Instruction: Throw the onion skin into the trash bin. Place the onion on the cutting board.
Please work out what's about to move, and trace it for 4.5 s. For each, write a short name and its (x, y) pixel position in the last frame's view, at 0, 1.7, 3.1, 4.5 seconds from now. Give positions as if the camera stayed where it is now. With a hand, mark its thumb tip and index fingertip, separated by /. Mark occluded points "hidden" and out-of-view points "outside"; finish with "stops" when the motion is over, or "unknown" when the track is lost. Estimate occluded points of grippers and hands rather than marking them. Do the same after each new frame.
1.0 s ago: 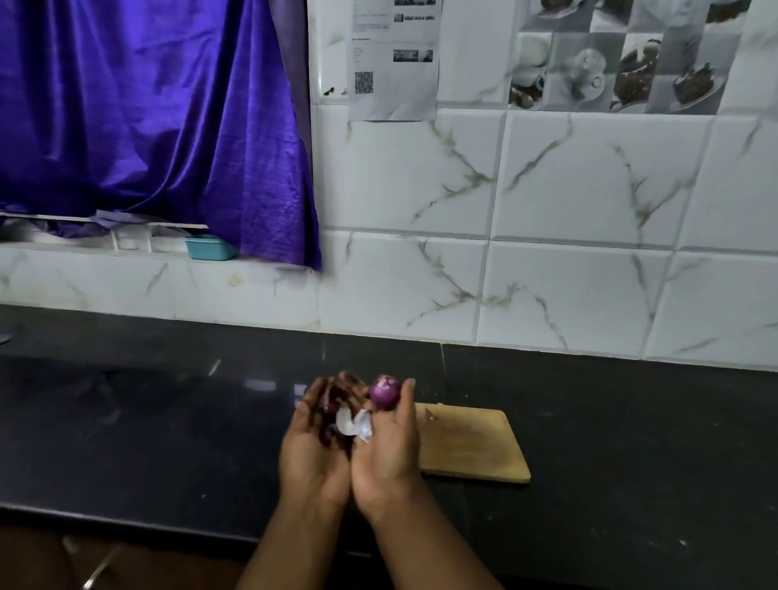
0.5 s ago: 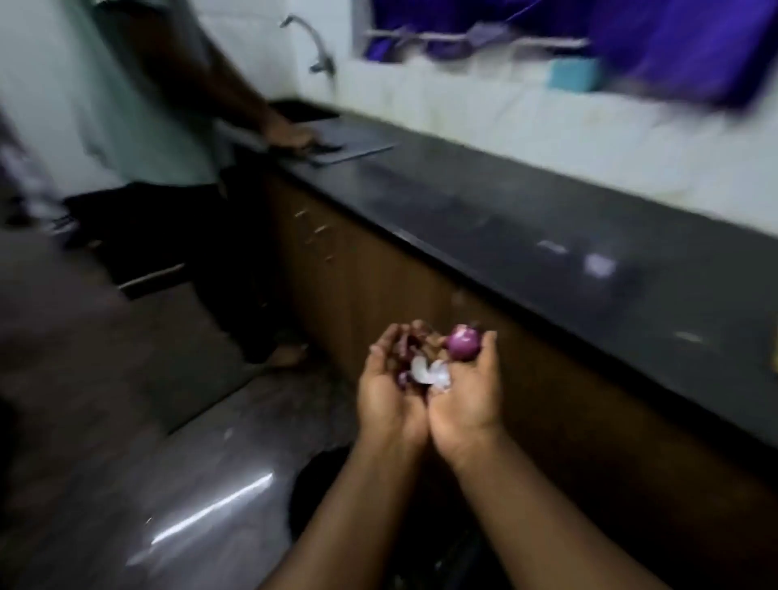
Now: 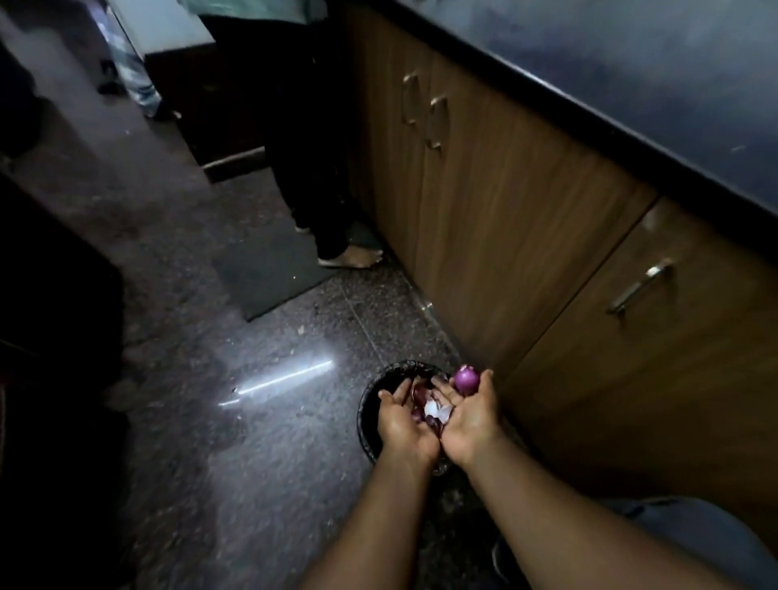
peeled purple onion: (467, 381) hidden outside (770, 304)
left hand: (385, 390)/(414, 379) outside outside (701, 302)/(708, 280)

